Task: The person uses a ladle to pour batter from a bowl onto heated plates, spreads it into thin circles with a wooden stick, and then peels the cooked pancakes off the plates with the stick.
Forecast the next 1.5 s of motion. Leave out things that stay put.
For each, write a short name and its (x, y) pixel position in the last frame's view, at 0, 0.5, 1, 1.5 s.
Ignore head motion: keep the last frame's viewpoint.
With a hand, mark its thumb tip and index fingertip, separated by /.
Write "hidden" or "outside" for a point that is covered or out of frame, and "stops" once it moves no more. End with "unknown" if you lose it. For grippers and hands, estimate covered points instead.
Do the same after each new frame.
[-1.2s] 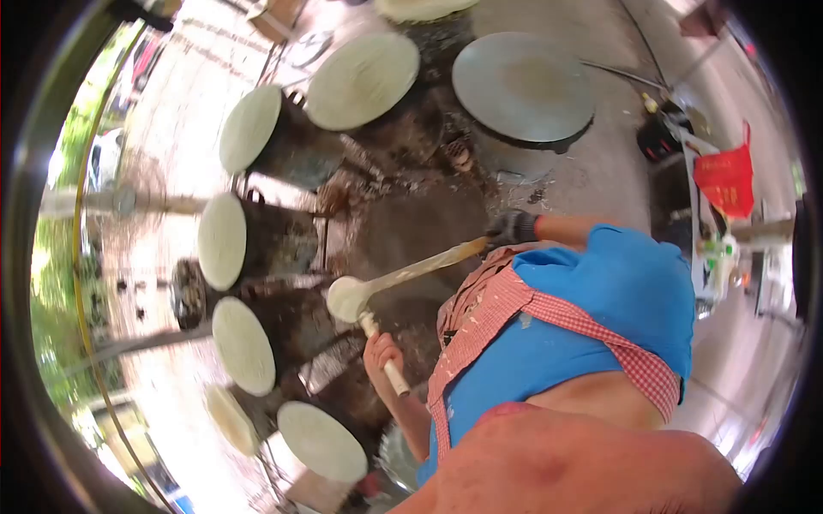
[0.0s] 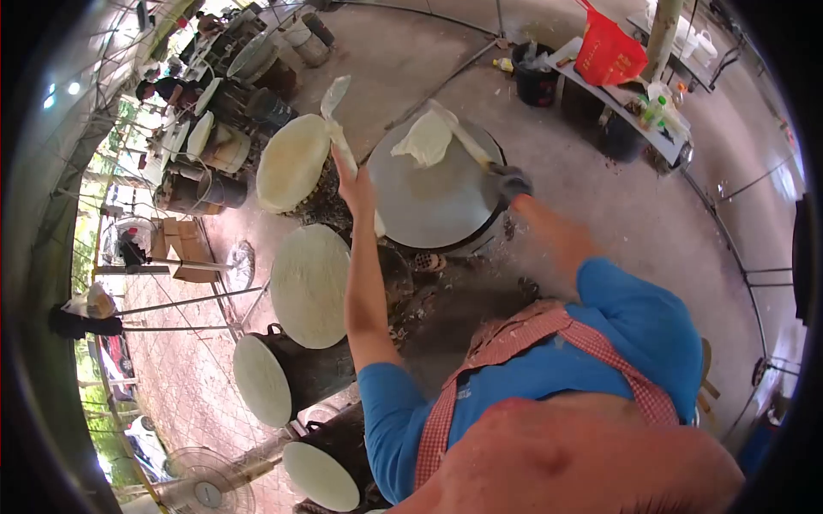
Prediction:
batter-coated ladle: (345, 152) (403, 292) (407, 288) (427, 322)
flat wooden spreading stick: (465, 139) (435, 174) (459, 140) (439, 176)
left hand: (364, 173)/(335, 149) (415, 311)/(395, 288) (420, 306)/(397, 286) (448, 332)/(430, 323)
right hand: (486, 173)/(485, 171) (457, 186)/(460, 185) (481, 169)/(478, 178) (470, 173)/(474, 176)

